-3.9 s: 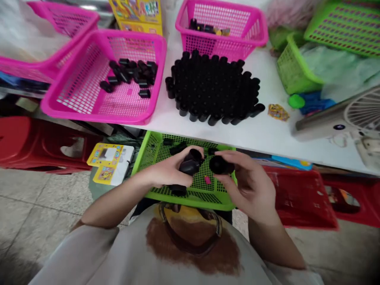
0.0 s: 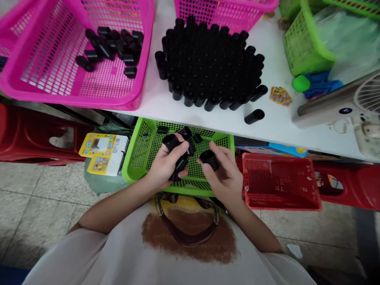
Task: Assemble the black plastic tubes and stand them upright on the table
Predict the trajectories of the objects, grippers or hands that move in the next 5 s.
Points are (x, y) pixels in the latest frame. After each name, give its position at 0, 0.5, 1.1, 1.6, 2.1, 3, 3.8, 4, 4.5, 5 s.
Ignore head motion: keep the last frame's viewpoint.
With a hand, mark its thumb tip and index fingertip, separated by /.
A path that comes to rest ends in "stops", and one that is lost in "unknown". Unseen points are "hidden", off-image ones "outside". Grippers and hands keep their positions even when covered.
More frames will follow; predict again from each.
black plastic tube: (210, 160) (199, 161) (266, 130) (265, 120) stops
black plastic tube: hidden hidden hidden hidden (201, 146) (209, 154) (204, 153) (203, 155) (198, 162) (226, 119)
black plastic tube: hidden hidden hidden hidden hidden (175, 170) (178, 167) (178, 165) (175, 159) (164, 152)
left hand: (193, 141)/(181, 144) (194, 143)/(182, 144) (193, 159)/(189, 155) (177, 174)/(183, 170) (184, 191)/(188, 186) (198, 180)/(189, 178) (203, 174)/(188, 171) (201, 172)/(189, 171) (201, 168)/(185, 170) (170, 142)/(179, 157)
right hand: (205, 164)/(212, 142) (194, 167)/(197, 145) (253, 132)/(270, 119) (198, 148)/(193, 139) (200, 154)/(188, 138) (208, 161)/(204, 141) (204, 159)/(206, 145) (203, 161)/(203, 147) (190, 186)/(195, 143) (236, 109)/(224, 113)

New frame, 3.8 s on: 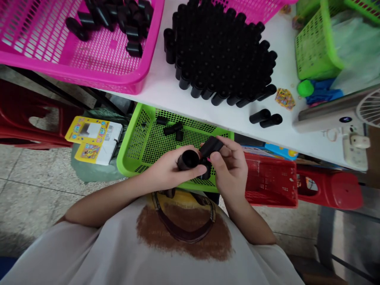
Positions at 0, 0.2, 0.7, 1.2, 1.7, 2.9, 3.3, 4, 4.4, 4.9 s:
black plastic tube: (210, 148) (209, 150) (204, 157) (233, 115) (230, 110) stops
black plastic tube: (188, 161) (187, 159) (183, 153) (176, 145) (143, 134) (177, 152) (203, 106) stops
black plastic tube: hidden hidden hidden hidden (168, 127) (168, 127) (168, 127) (167, 130) (167, 142) (159, 149)
left hand: (208, 169)/(192, 166) (207, 167)/(192, 166) (207, 164)/(187, 164) (178, 133)/(182, 150) (148, 140)/(150, 124) (174, 146)/(170, 144) (167, 148)/(155, 139) (139, 135)/(139, 133) (147, 140)/(148, 137) (169, 157)/(162, 129)
right hand: (211, 154)/(213, 139) (210, 157)/(211, 142) (193, 180)/(204, 137) (245, 106)/(231, 109) (204, 132)/(198, 127) (178, 157)/(166, 146) (198, 109)/(201, 102) (168, 137)/(160, 124) (170, 152)/(163, 138) (159, 157)/(149, 135)

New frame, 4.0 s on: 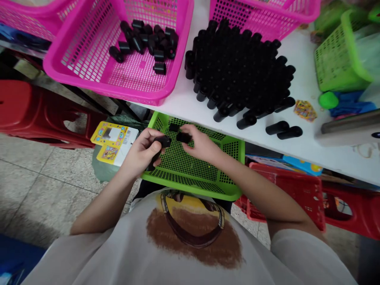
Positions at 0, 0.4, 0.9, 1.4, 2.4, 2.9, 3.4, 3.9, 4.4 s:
black plastic tube: (184, 138) (189, 149) (180, 155) (200, 111) (201, 103) (201, 103) hidden hidden hidden
black plastic tube: hidden (189, 133) (189, 133) (189, 133) (188, 150) (175, 163) (194, 104) stops
black plastic tube: (174, 127) (174, 127) (174, 127) (174, 127) (174, 127) (174, 127) (174, 127) (173, 126) (183, 151)
short black tube cap: hidden hidden hidden (153, 167) (156, 170) (160, 166) (163, 162) (158, 154) (163, 153)
left hand: (164, 141)/(161, 139) (170, 146)/(168, 143) (186, 162)/(180, 136) (158, 160)/(153, 132) (165, 138)/(157, 148) (173, 147)/(174, 144) (165, 157)/(149, 137) (159, 135)/(158, 147) (182, 164)/(166, 151)
right hand: (183, 144)/(176, 131) (188, 158)/(183, 145) (176, 163)/(169, 142) (196, 114)/(200, 106) (186, 153)/(191, 144) (168, 173)/(171, 156) (189, 115)/(192, 95) (175, 132)/(168, 131) (182, 159)/(177, 150)

